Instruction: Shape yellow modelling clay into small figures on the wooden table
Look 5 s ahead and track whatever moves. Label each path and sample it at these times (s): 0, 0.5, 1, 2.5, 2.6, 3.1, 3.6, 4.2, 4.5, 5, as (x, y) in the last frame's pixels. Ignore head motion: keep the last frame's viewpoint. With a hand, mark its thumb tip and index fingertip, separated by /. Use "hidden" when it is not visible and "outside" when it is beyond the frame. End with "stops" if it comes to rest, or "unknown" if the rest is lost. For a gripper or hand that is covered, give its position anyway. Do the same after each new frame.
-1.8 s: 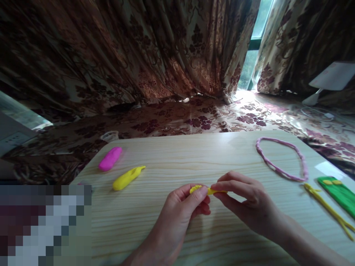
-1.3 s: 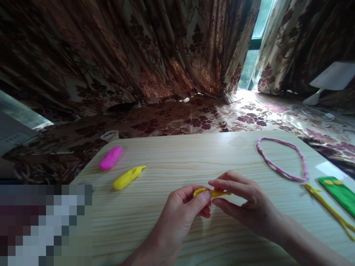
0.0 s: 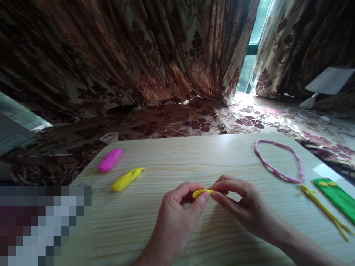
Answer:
yellow clay spoon figure: (207, 192) (208, 191) (203, 190) (210, 197) (210, 196) (210, 197) (211, 199) (212, 195) (207, 197) (203, 190)
left hand: (208, 192)/(209, 192) (208, 190)/(211, 203) (205, 190)/(209, 191) (210, 198)/(216, 204) (209, 194)/(214, 210) (212, 199)/(216, 199) (210, 196)/(213, 213) (209, 195)/(217, 200) (210, 199)/(213, 203) (202, 190)/(210, 191)
right hand: (215, 196)/(212, 201) (216, 199)/(207, 193) (217, 197)/(210, 188) (217, 197)/(214, 200) (217, 197)/(212, 199) (219, 200)/(212, 202) (217, 199)/(211, 203) (218, 202)/(208, 194) (220, 192)/(216, 195) (219, 199)/(208, 193)

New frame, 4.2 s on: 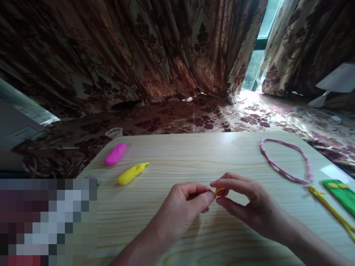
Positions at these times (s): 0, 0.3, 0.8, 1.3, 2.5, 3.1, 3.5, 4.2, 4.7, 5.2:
yellow clay spoon figure: (216, 192) (212, 193) (208, 187) (209, 190) (206, 192) (204, 192) (210, 189) (199, 188) (202, 199) (197, 199)
left hand: (214, 192)/(221, 197) (214, 196)/(218, 200) (207, 186)/(214, 188) (209, 188)/(218, 190) (215, 195)/(218, 194) (214, 194)/(217, 188) (212, 191)/(218, 189) (203, 189)/(208, 188) (206, 194)/(215, 185) (210, 188)/(217, 181)
right hand: (222, 199)/(213, 190) (225, 189)/(221, 192) (223, 196)/(212, 190) (219, 197)/(205, 189) (221, 184)/(220, 197) (223, 191)/(212, 183) (224, 193)/(211, 176) (232, 183)/(221, 169) (228, 190)/(221, 191) (227, 182)/(223, 184)

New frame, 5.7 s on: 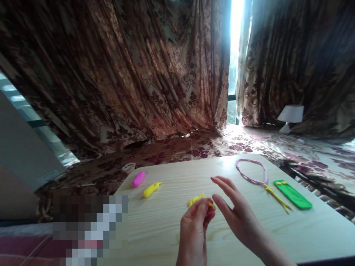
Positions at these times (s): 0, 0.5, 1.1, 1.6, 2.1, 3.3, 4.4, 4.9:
small yellow clay bit: (211, 205) hidden hidden hidden (206, 181) (202, 174) (200, 178) (205, 175)
left hand: (207, 200)/(211, 200) (194, 234)/(234, 219) (218, 233)/(216, 223) (210, 215)/(209, 207) (204, 180)/(207, 182) (199, 184)/(201, 183) (201, 182)/(201, 182) (200, 184)/(200, 177)
right hand: (214, 196)/(209, 181) (219, 222)/(216, 188) (206, 198)/(199, 190) (211, 194)/(206, 190) (211, 184)/(207, 183) (205, 177)/(203, 178) (206, 179)/(202, 181) (209, 178)/(205, 180)

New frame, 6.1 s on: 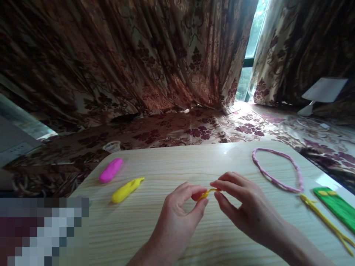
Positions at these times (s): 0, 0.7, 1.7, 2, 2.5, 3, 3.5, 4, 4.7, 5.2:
yellow clay spoon figure: (204, 196) (203, 196) (193, 200) (195, 200) (199, 202) (198, 204) (199, 202) (199, 204) (197, 199) (198, 188)
left hand: (206, 199)/(209, 194) (204, 199)/(209, 196) (200, 196)/(208, 194) (203, 199)/(209, 194) (204, 202)/(209, 199) (204, 202)/(207, 204) (203, 200)/(203, 199) (206, 202)/(207, 196) (204, 202)/(204, 186) (201, 192)/(201, 186)
right hand: (219, 196)/(210, 191) (211, 193)/(210, 199) (209, 192)/(207, 193) (207, 195)/(206, 199) (208, 193)/(208, 201) (209, 196)/(209, 204) (210, 194)/(212, 202) (212, 191)/(211, 204) (211, 192)/(213, 202) (211, 189)/(208, 188)

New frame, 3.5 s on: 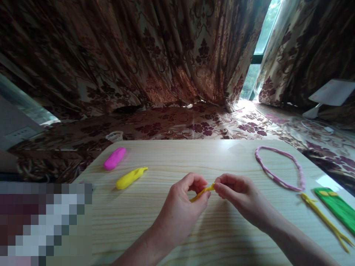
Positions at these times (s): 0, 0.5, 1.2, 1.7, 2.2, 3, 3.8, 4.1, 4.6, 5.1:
yellow clay spoon figure: (202, 193) (203, 194) (201, 190) (203, 179) (208, 177) (208, 196) (210, 203) (210, 213) (211, 211) (211, 206)
left hand: (206, 191)/(207, 189) (210, 193)/(211, 187) (207, 193)/(208, 178) (205, 183)/(205, 178) (200, 174)/(204, 175) (209, 187)/(212, 190) (213, 200)/(220, 197) (216, 207)/(225, 204) (217, 207)/(225, 204) (215, 199)/(219, 196)
right hand: (214, 185)/(216, 193) (216, 183)/(214, 195) (216, 184)/(216, 193) (216, 180)/(212, 180) (219, 179)/(215, 178) (215, 190)/(216, 194) (215, 194)/(213, 198) (218, 196)/(217, 203) (218, 197)/(213, 191) (218, 190)/(218, 192)

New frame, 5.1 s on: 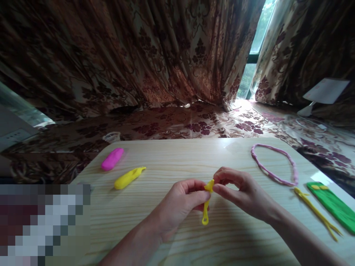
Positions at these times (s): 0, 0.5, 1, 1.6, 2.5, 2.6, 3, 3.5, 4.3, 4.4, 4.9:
yellow clay spoon figure: (207, 202) (208, 201) (211, 208) (212, 204) (211, 203) (211, 201) (209, 198) (204, 181) (205, 184) stops
left hand: (211, 195)/(215, 192) (213, 194)/(218, 191) (215, 201)/(222, 198) (216, 198)/(220, 194) (214, 197)/(215, 193) (214, 196)/(215, 192) (211, 191)/(214, 187) (204, 181)/(204, 180) stops
right hand: (214, 186)/(214, 188) (213, 187)/(210, 185) (214, 192)/(212, 198) (216, 183)/(211, 182) (214, 184)/(216, 190) (215, 183)/(217, 190) (215, 178)/(210, 175) (210, 188)/(209, 187) (211, 189)/(204, 185) (210, 191)/(204, 182) (211, 190)/(202, 187)

